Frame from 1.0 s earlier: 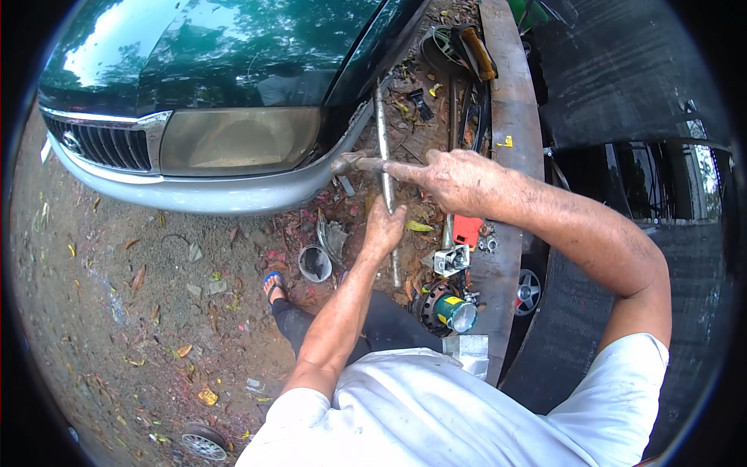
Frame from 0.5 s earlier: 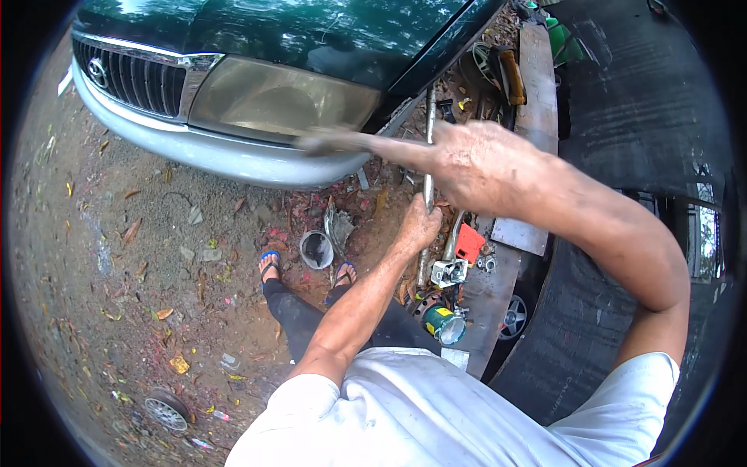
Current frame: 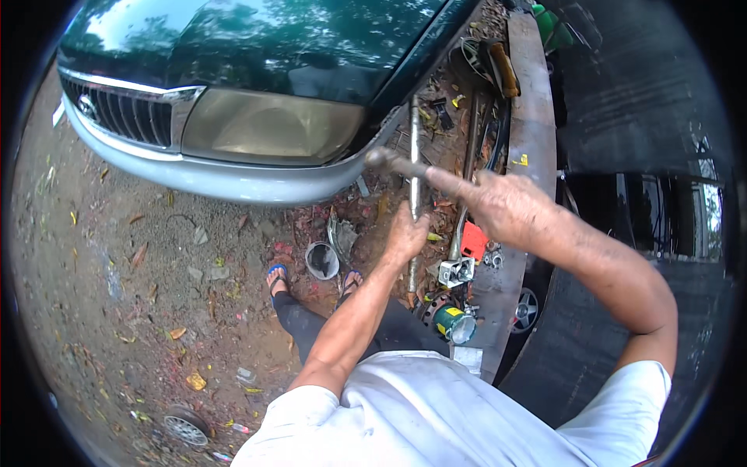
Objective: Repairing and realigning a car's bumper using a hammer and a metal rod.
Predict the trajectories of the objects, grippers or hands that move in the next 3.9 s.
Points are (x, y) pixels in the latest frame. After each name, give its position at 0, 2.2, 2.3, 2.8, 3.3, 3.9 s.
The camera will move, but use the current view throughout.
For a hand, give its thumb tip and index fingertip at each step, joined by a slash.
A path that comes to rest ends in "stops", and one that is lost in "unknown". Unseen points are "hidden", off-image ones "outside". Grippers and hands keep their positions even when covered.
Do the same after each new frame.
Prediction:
long silver metal rod: (414, 193) (343, 265) (339, 279) (318, 310) (327, 319) (395, 298)
hammer with wooden handle: (438, 177) (464, 331) (457, 341) (442, 333) (427, 321) (464, 290)
left hand: (423, 217)/(413, 208) (343, 301)/(336, 292) (335, 320)/(327, 312) (320, 357)/(310, 354) (321, 361)/(318, 349) (405, 369)/(399, 359)
right hand: (485, 205)/(442, 167) (464, 344)/(469, 330) (458, 350)/(465, 340) (439, 331)/(444, 323) (430, 334)/(438, 328) (482, 303)/(476, 297)

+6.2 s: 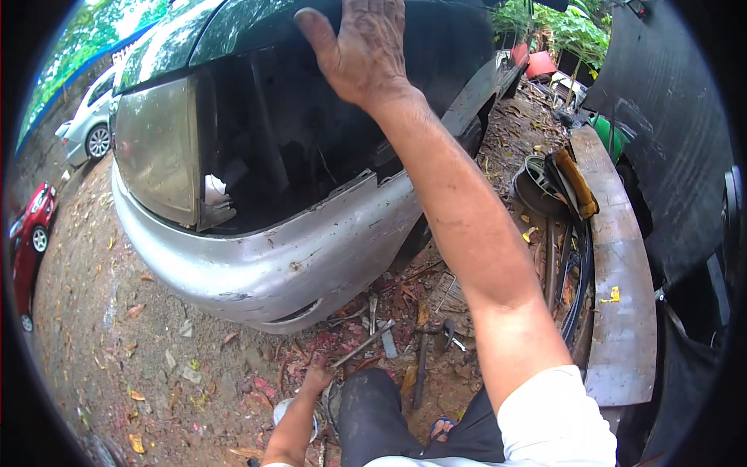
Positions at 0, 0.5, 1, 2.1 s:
left hand: (331, 370)/(326, 365) (326, 424)/(329, 426) (335, 443)/(330, 439) (334, 72)/(336, 69)
right hand: (304, 24)/outside (353, 81)/(417, 47) (350, 125)/(418, 103) (394, 338)/(404, 311)

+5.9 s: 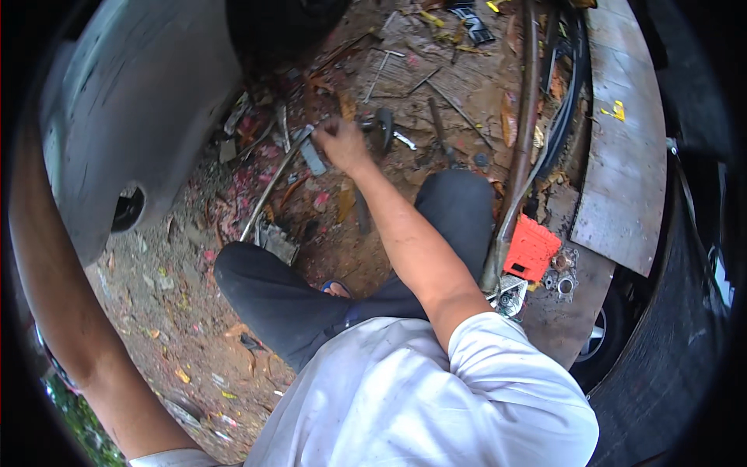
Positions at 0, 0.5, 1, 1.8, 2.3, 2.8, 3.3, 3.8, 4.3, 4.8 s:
T-handle socket wrench: (458, 110) (458, 110) (453, 106) outside outside outside outside hidden outside (459, 127)
right hand: (320, 135)/(327, 130) (476, 141)/(486, 137) (482, 135)/(485, 135) (320, 24)/(304, 70) (186, 42)/(186, 92) (174, 35)/(169, 91) (167, 35)/(164, 91) (157, 21)/(156, 81) outside/(306, 35) (456, 145)/(456, 156)

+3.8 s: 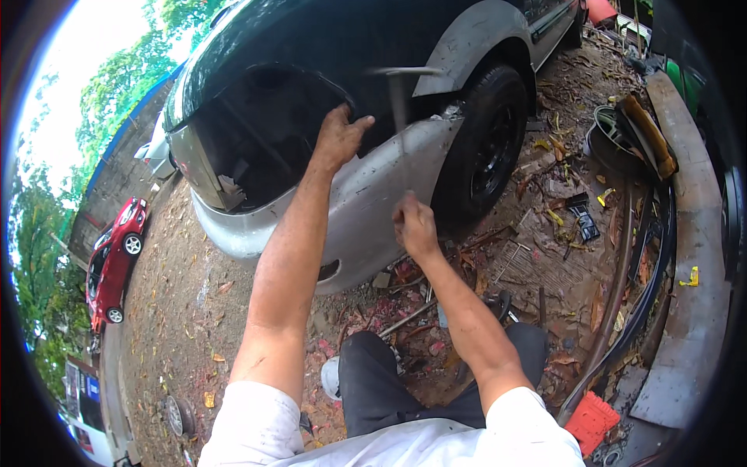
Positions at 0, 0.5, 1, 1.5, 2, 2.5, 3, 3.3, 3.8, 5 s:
T-handle socket wrench: (403, 146) (502, 164) (555, 311) stops
left hand: (369, 115)/(354, 106) (370, 116)/(355, 109) (374, 116)/(351, 111) (340, 136)/(321, 123) (315, 218)/(303, 199) (320, 221)/(303, 195) (322, 223)/(307, 201) (323, 223)/(306, 201) (326, 226)/(309, 206) (336, 232)/(312, 203)
right hand: (413, 191)/(398, 220) (494, 212)/(476, 231) (550, 327)/(549, 337) (542, 345)/(545, 342) (551, 352)/(540, 353) (467, 284)/(498, 244) (231, 91)/(253, 29) (246, 35)/outside outside outside

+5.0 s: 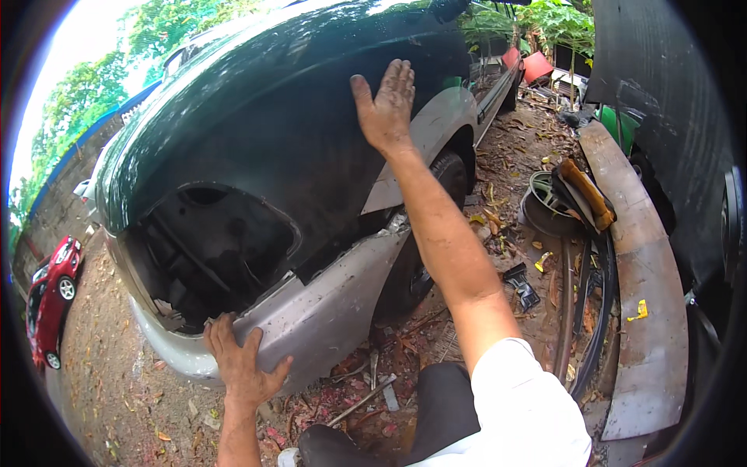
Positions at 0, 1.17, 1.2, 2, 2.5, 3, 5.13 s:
left hand: (285, 360)/(258, 333) (279, 357)/(255, 331) (279, 357)/(255, 331) (275, 349)/(246, 325) (262, 342)/(229, 314) (261, 339)/(230, 316) (223, 322)/(198, 311)
right hand: (351, 80)/(400, 63) (359, 105)/(405, 95) (352, 112)/(400, 100) (402, 62)/(432, 64) (458, 75)/(476, 79) (423, 313)/(435, 293) (534, 403)/(537, 405)

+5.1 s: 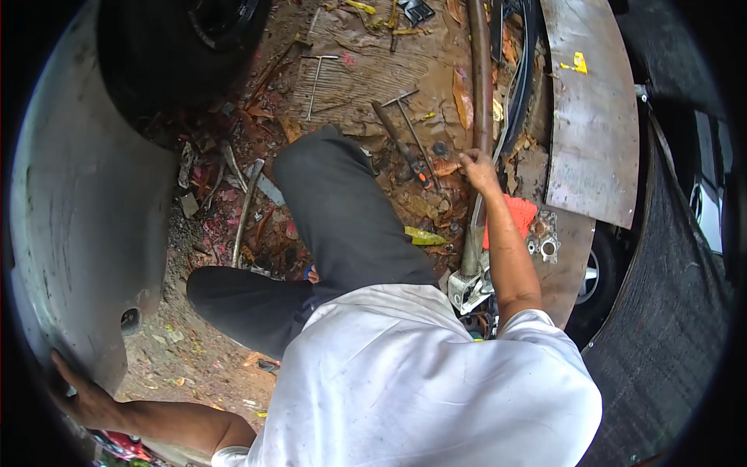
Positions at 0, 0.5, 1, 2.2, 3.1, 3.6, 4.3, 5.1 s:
flat metal file with orange and black handle: (400, 144) (396, 142) outside hidden hidden hidden hidden hidden
right hand: (461, 153)/(465, 154) (403, 161)/(412, 146) (347, 1)/(341, 11) unknown

